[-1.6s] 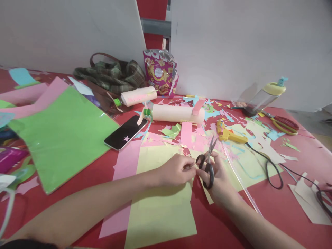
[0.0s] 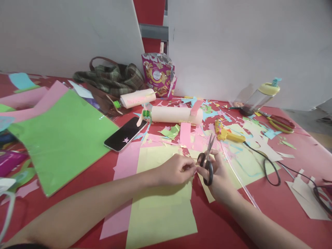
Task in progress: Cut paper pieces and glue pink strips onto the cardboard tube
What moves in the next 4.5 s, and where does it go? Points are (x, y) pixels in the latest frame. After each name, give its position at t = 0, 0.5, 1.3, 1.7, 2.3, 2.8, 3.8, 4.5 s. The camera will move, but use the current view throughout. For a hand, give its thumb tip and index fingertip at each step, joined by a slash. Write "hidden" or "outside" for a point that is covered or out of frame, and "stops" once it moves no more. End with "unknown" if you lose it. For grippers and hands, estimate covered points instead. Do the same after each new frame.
black-handled scissors: (206, 160) (208, 160) (199, 162) (194, 162) (188, 153) (182, 150) stops
small pale yellow paper piece: (197, 165) (192, 159) (186, 142) (185, 141) (182, 124) (166, 128) (160, 122) (157, 121)
left hand: (197, 169)/(188, 177) (190, 157)/(189, 166) (185, 141)/(183, 150) (185, 140)/(179, 150) (183, 125)/(178, 135) (170, 131)/(167, 139) (160, 123)/(158, 132) (158, 122)/(154, 130)
right hand: (197, 168)/(207, 157) (198, 166)/(208, 156) (197, 168)/(199, 161) (197, 170)/(193, 162) (187, 153)/(187, 152) (186, 153)/(182, 153) (188, 152)/(183, 148) (186, 151)/(183, 152)

